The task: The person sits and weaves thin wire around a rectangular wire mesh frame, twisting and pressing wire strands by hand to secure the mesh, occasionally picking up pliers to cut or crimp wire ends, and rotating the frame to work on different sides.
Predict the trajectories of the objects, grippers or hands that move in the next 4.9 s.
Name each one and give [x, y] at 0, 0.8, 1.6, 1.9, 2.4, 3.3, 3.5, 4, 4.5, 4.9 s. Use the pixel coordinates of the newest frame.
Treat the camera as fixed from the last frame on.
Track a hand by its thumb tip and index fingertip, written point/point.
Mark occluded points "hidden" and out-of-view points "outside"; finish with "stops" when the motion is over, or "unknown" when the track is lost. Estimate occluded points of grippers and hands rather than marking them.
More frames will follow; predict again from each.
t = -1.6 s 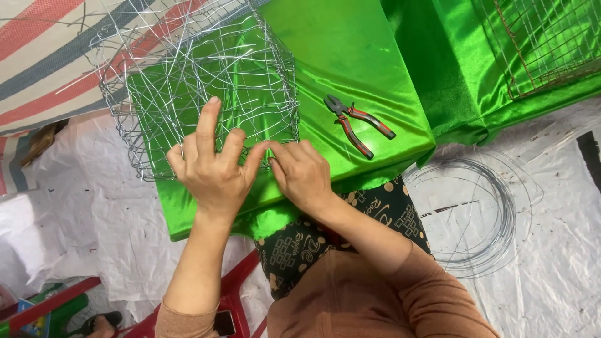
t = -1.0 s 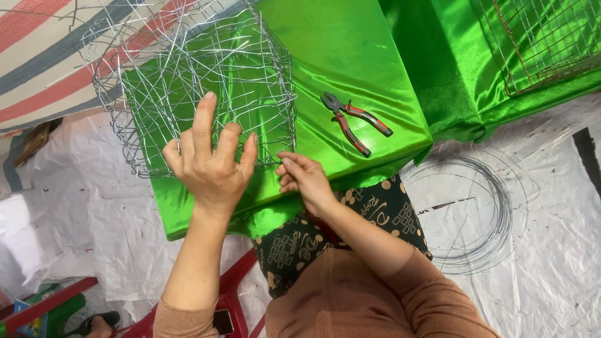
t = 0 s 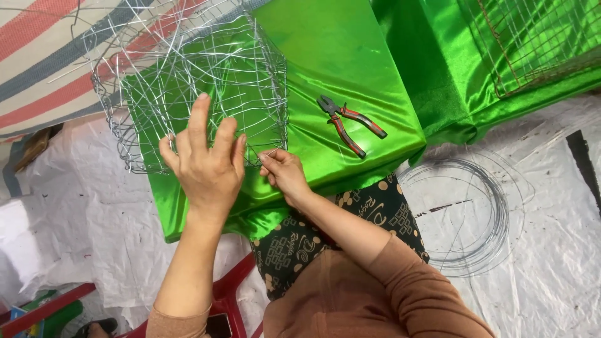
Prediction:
silver wire mesh cage: [190, 84] [195, 88] [200, 87] [202, 90] [201, 92] [201, 88] [193, 88] [198, 98] [197, 97] [196, 93]
left hand: [243, 129]/[231, 123] [258, 125]/[244, 111] [263, 131]/[248, 105] [263, 131]/[248, 108] [263, 130]/[248, 107] [260, 128]/[241, 107] [253, 159]/[239, 142] [267, 185]/[252, 171] [265, 175]/[265, 170] [270, 160]/[273, 156]
right hand: [260, 156]/[259, 157] [273, 152]/[258, 149] [267, 154]/[268, 152] [266, 154]/[255, 161] [263, 152]/[257, 161] [299, 156]/[296, 147] [301, 159]/[297, 149] [298, 171]/[295, 160] [293, 164]/[293, 161] [292, 145]/[297, 150]

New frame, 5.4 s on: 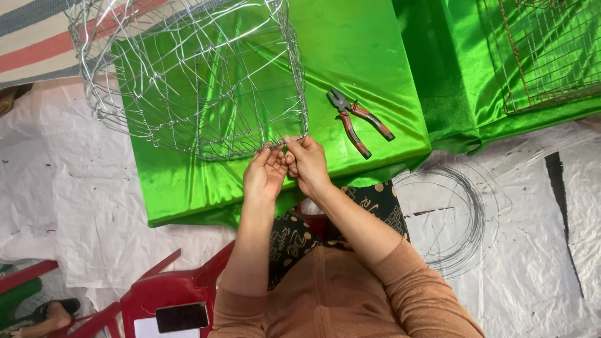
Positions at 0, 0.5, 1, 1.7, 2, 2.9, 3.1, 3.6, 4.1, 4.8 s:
silver wire mesh cage: [195, 70] [198, 68] [217, 74] [209, 64] [210, 63] [203, 66] [206, 66] [208, 67] [215, 60] [232, 52]
left hand: [268, 149]/[268, 149] [269, 152]/[270, 152] [265, 169]/[260, 156] [261, 157]/[256, 146] [268, 158]/[267, 152] [280, 148]/[276, 152] [278, 150]/[277, 147] [259, 151]/[239, 149] [269, 137]/[263, 131] [314, 127]/[296, 95]
right hand: [287, 138]/[290, 142] [291, 145]/[290, 145] [301, 138]/[294, 135] [292, 132]/[290, 132] [291, 128]/[281, 136] [281, 134]/[283, 140] [281, 136]/[284, 142] [283, 134]/[285, 141] [314, 134]/[316, 121] [313, 84]/[311, 77]

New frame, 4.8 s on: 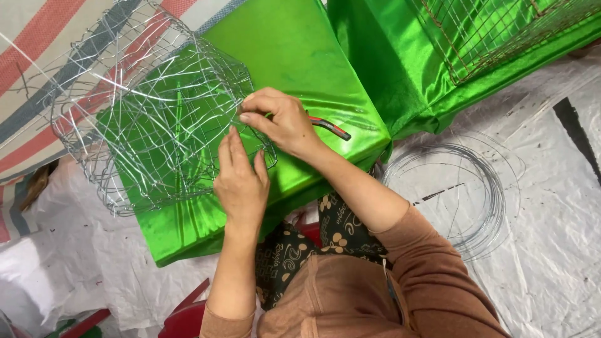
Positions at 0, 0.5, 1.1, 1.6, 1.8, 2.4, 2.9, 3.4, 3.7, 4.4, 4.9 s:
silver wire mesh cage: [158, 111] [172, 104] [175, 103] [171, 99] [171, 98] [169, 102] [167, 111] [165, 117] [164, 116] [157, 117] [149, 121]
red and black pliers: [317, 125] [317, 125] [317, 125] [317, 125] [317, 125] [317, 125] [317, 125] [317, 125] [317, 125] [311, 123] [338, 157]
left hand: [260, 152]/[232, 129] [237, 152]/[229, 159] [239, 159]/[233, 154] [239, 142]/[216, 152] [228, 148]/[215, 150] [232, 153]/[215, 145] [250, 152]/[229, 153] [236, 160]/[230, 152] [237, 160]/[233, 154] [235, 163]/[222, 156] [237, 169]/[227, 157]
right hand: [242, 115]/[239, 109] [232, 137]/[232, 137] [236, 139]/[240, 142] [239, 133]/[235, 139] [239, 133]/[234, 139] [255, 144]/[246, 138] [248, 147]/[242, 146] [240, 150]/[239, 147] [264, 163]/[262, 158] [314, 145]/[321, 137] [350, 187]/[348, 184]

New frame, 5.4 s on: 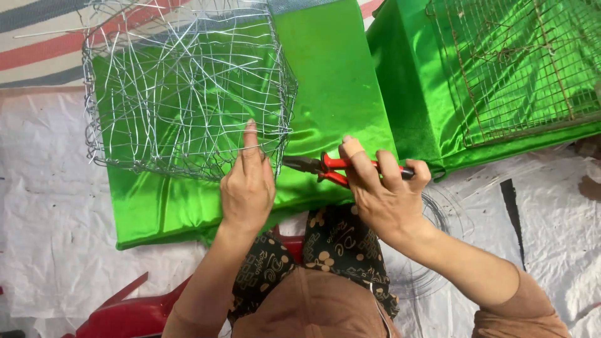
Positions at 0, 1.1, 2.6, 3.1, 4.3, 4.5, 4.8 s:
red and black pliers: [338, 169] [318, 147] [324, 154] [342, 165] [354, 160] [352, 174] [339, 200]
left hand: [262, 157]/[250, 126] [273, 153]/[249, 120] [273, 159]/[272, 152] [260, 157]/[257, 124] [265, 195]/[268, 186] [264, 187]/[264, 168] [263, 176]/[264, 173]
right hand: [357, 168]/[346, 153] [325, 152]/[325, 132] [331, 141]/[337, 136] [357, 157]/[319, 160] [350, 177]/[360, 155] [343, 191]/[353, 189] [334, 224]/[334, 225]

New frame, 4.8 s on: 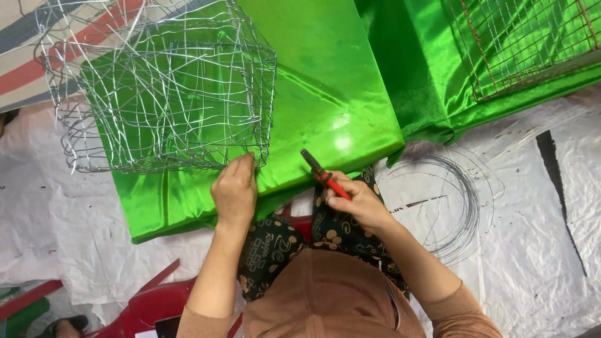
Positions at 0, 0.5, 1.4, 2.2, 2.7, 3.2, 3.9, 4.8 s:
silver wire mesh cage: [160, 86] [134, 84] [129, 93] [130, 91] [128, 93] [127, 90] [143, 84] [150, 87]
red and black pliers: [326, 178] [305, 175] [242, 135] [244, 130] [242, 128] [249, 132] [268, 187] [264, 194]
left hand: [251, 161]/[252, 158] [225, 155]/[221, 142] [231, 154]/[218, 133] [231, 152]/[223, 134] [233, 150]/[220, 129] [228, 150]/[221, 128] [229, 155]/[239, 151] [229, 168]/[243, 158]
right hand: [326, 203]/[328, 204] [321, 199]/[294, 179] [264, 139]/[234, 116] [258, 120]/[241, 109] [248, 116]/[251, 111] [260, 139]/[244, 120] [272, 222]/[253, 200] [269, 222]/[272, 208]

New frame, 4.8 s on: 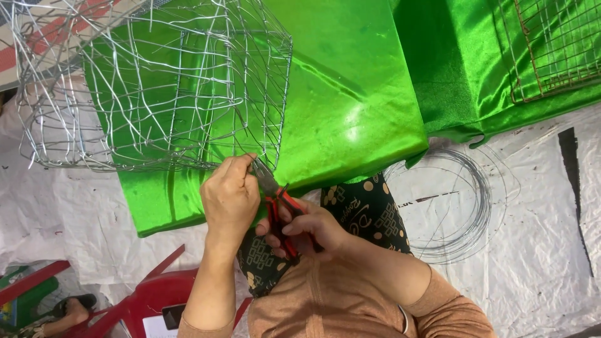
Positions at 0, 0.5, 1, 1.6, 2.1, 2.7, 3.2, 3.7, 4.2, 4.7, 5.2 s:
silver wire mesh cage: [155, 83] [138, 80] [126, 81] [139, 83] [132, 78] [136, 77] [130, 74] [90, 76] [110, 84] [158, 79] [166, 71]
red and black pliers: [280, 204] [303, 203] [303, 184] [287, 164] [287, 162] [289, 164] [301, 173] [272, 181] [301, 175] [332, 126] [335, 134]
left hand: [242, 172]/[256, 162] [228, 163]/[222, 130] [232, 163]/[204, 123] [255, 180]/[254, 172] [257, 170]/[256, 167] [268, 170]/[263, 168] [252, 171]/[250, 159] [218, 167]/[205, 146] [236, 170]/[229, 153] [270, 170]/[268, 155] [278, 164]/[275, 150]
right hand: [285, 235]/[288, 220] [303, 240]/[296, 224] [297, 213]/[285, 186] [274, 181]/[265, 157] [273, 183]/[263, 157] [277, 189]/[267, 159] [293, 215]/[282, 182] [294, 209]/[271, 185] [322, 206]/[300, 182] [338, 151]/[345, 139] [282, 166]/[287, 153]

